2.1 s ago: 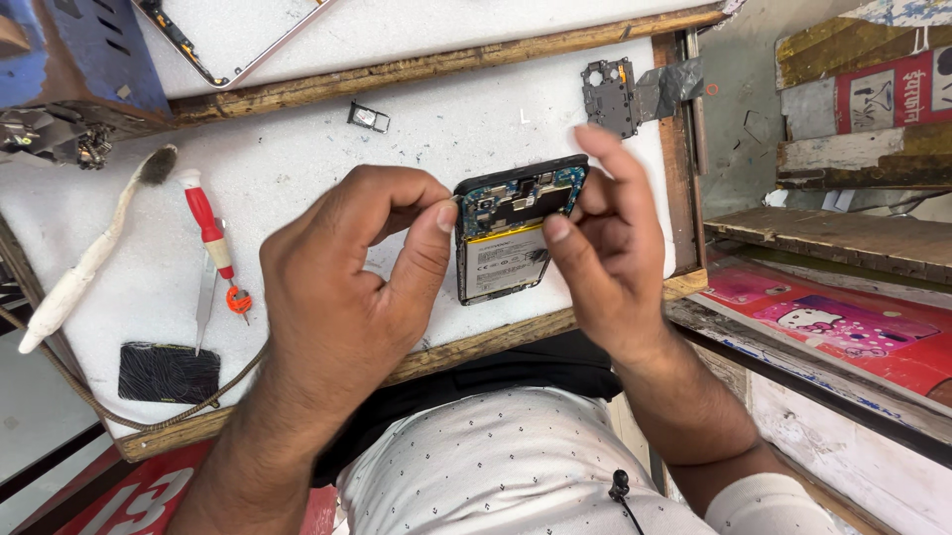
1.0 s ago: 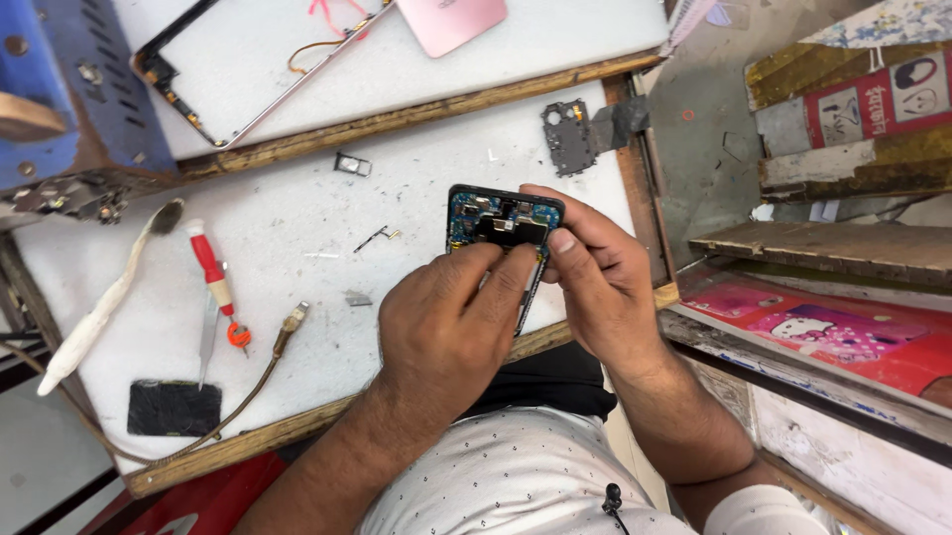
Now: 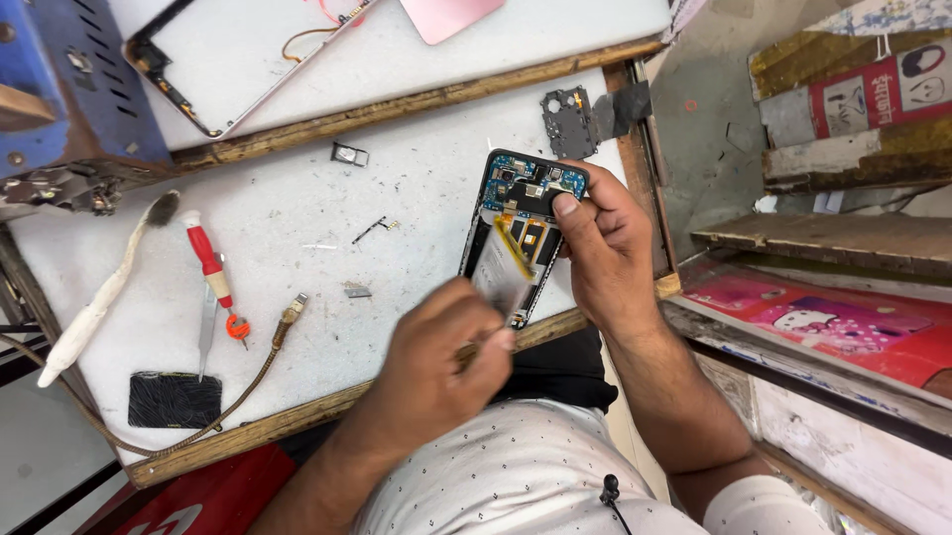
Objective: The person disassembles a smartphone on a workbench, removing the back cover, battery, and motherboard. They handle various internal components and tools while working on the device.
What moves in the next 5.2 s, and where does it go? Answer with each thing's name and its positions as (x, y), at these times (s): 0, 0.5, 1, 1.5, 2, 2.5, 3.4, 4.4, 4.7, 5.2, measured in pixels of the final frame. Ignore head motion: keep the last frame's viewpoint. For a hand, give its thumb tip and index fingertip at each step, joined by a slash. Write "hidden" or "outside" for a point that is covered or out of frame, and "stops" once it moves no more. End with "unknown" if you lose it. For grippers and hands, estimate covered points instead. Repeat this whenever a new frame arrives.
opened smartphone chassis: (521, 238) (516, 238) (516, 237) (512, 235) (516, 236) (515, 237) (518, 247) (569, 253) (555, 257) (552, 254)
white battery with yellow edges: (500, 273) (378, 296) (337, 337) stops
blue and black motherboard: (533, 184) (534, 190) (523, 190) (516, 175) (516, 176) (518, 182) (530, 200) (580, 253) (569, 259) (567, 254)
left hand: (504, 342)/(495, 347) (406, 347)/(396, 337) (501, 243)/(503, 208) (496, 223)/(505, 197) (528, 231)/(535, 208) (524, 255)/(524, 245) (506, 242)/(529, 218) (519, 292)/(513, 235) (490, 305)/(483, 231) (508, 271)/(506, 234)
right hand: (564, 201)/(553, 173) (566, 201)/(550, 169) (542, 224)/(537, 170) (555, 213)/(525, 173) (570, 207)/(526, 171) (557, 212)/(529, 180) (524, 224)/(524, 189) (541, 261)/(598, 243) (532, 253)/(588, 249) (526, 254)/(562, 241)

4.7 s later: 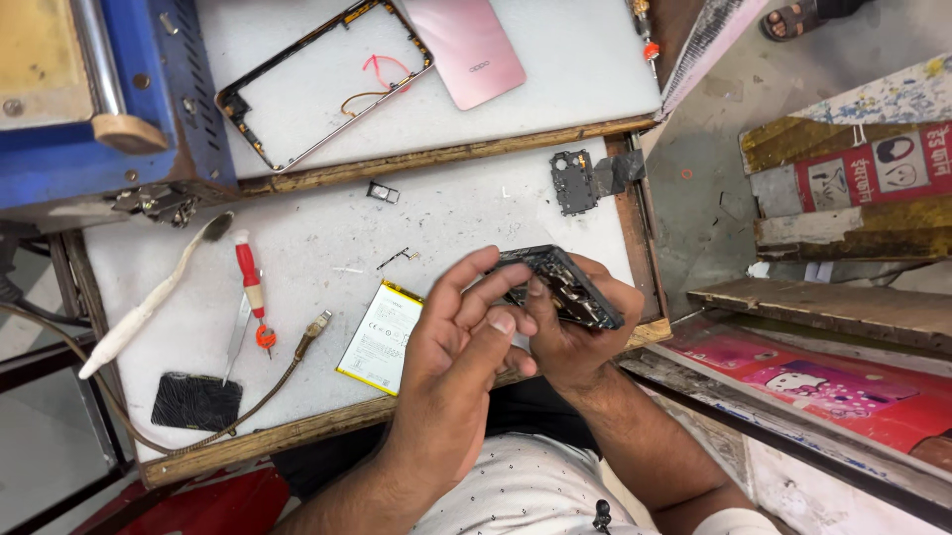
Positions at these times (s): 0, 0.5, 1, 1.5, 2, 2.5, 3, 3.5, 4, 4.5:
opened smartphone chassis: (556, 287) (554, 283) (556, 279) (554, 281) (547, 275) (540, 268) (514, 265) (517, 291) (509, 302) (505, 300)
blue and black motherboard: (568, 290) (566, 285) (566, 281) (564, 281) (558, 273) (552, 262) (529, 241) (529, 248) (520, 274) (513, 266)
left hand: (501, 319)/(496, 259) (517, 292)/(516, 262) (525, 264)/(509, 250) (524, 271)/(511, 260) (506, 264)/(496, 261) (495, 254)/(486, 251) (474, 235)/(466, 235) (508, 274)/(510, 226) (492, 260)/(507, 244) (499, 262)/(504, 245)
right hand: (536, 283)/(584, 281) (531, 284)/(563, 274) (526, 280)/(555, 268) (521, 275)/(563, 261) (521, 278)/(561, 256) (523, 276)/(557, 260) (509, 273)/(537, 241) (506, 281)/(512, 231) (495, 301)/(498, 254) (489, 295)/(496, 250)

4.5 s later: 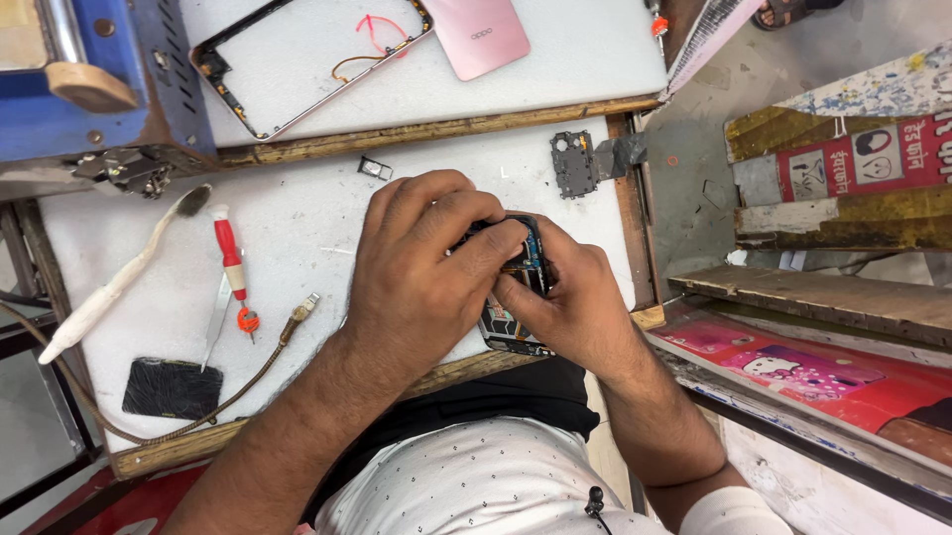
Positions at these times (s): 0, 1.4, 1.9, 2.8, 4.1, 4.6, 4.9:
blue and black motherboard: (521, 250) (512, 241) (357, 223) (273, 251) stops
left hand: (508, 245)/(516, 227) (470, 264)/(482, 227) (329, 247)/(338, 219) (238, 263)/(243, 241) (242, 261)/(247, 242) (242, 257)/(244, 232) (242, 258)/(244, 233)
right hand: (492, 280)/(499, 231) (504, 267)/(507, 222) (508, 263)/(519, 216) (508, 263)/(530, 213) (511, 268)/(538, 235) (513, 271)/(539, 242) (516, 270)/(543, 243)

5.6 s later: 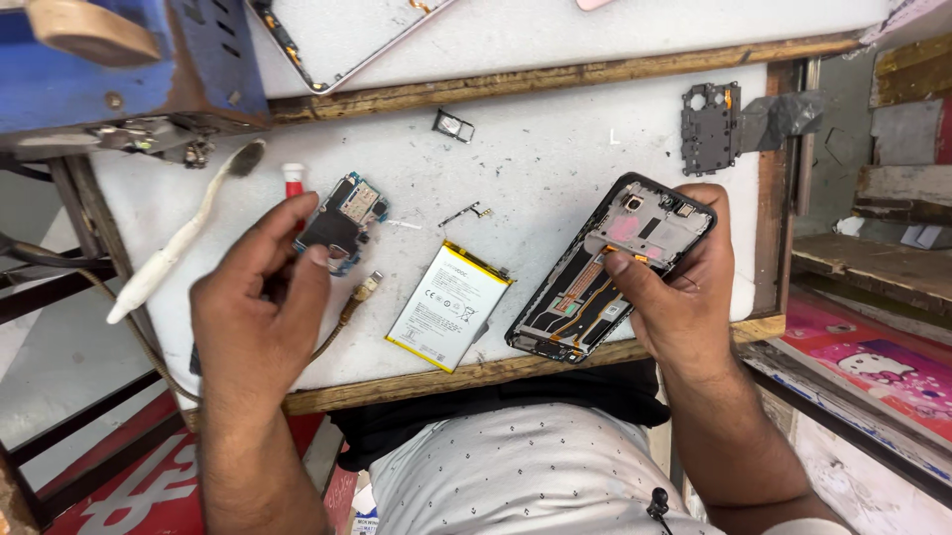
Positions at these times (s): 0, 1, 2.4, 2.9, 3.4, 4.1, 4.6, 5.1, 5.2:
opened smartphone chassis: (607, 269) (606, 248) (603, 257) (615, 296) (588, 334) (544, 392) (555, 343) (565, 305) (561, 307)
blue and black motherboard: (341, 223) (530, 366) (566, 427) (425, 295) (423, 276) stops
left hand: (320, 252)/(307, 201) (496, 390)/(506, 320) (499, 413)/(539, 352) (400, 300)/(403, 239) (470, 365)/(472, 297) (423, 381)/(431, 324) (469, 376)/(470, 318) (468, 221)/(450, 210) (462, 220)/(449, 218)
right hand: (614, 251)/(660, 218) (618, 240)/(686, 172) (615, 243)/(682, 177) (651, 290)/(734, 225) (685, 357)/(712, 270) (727, 424)/(703, 304) (647, 320)/(665, 256) (643, 290)/(658, 236) (637, 294)/(652, 240)

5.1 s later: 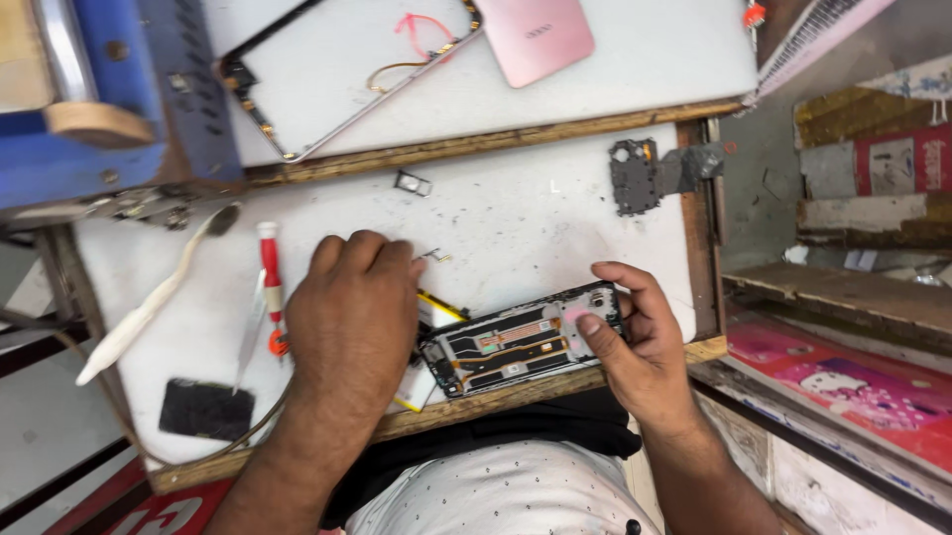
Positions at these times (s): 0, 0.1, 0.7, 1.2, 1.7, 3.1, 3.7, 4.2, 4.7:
opened smartphone chassis: (521, 339) (517, 341) (530, 349) (536, 339) stops
thin black flex cable: (431, 254) (426, 254) (489, 280) (545, 304) (548, 301) (549, 302) stops
left hand: (422, 270)/(406, 261) (417, 269)/(405, 268) (503, 314)/(500, 307) (528, 306)/(530, 292) (530, 304)/(530, 285) (534, 305)/(534, 288) (551, 309)/(543, 292) stops

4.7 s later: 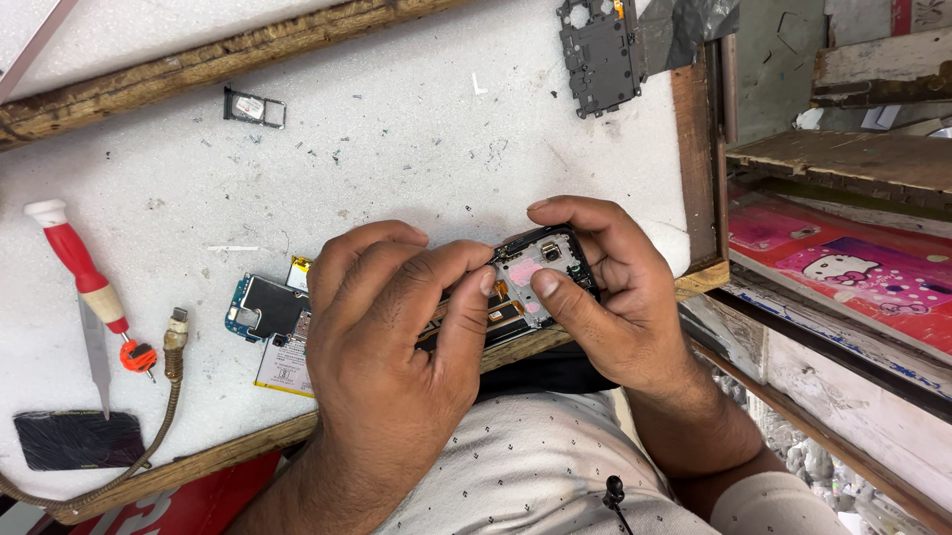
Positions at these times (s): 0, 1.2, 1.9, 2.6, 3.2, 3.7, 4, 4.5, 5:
opened smartphone chassis: (488, 300) (478, 309) (473, 313) (493, 309) (502, 284) (547, 252) stops
thin black flex cable: (501, 253) (417, 225) (403, 224) (368, 219) stops
left hand: (487, 274)/(476, 250) (392, 238)/(382, 214) (397, 253)/(378, 219) (481, 320)/(472, 279) (521, 263)/(494, 226) (521, 259)/(489, 239) (522, 261)/(490, 234) (524, 268)/(495, 241) (530, 260)/(502, 244)
right hand: (544, 273)/(542, 213) (547, 272)/(546, 211) (557, 277)/(555, 235) (546, 282)/(551, 253) (564, 257)/(555, 181) (561, 261)/(552, 188) (558, 261)/(547, 189) (552, 267)/(539, 194) (556, 263)/(542, 197)

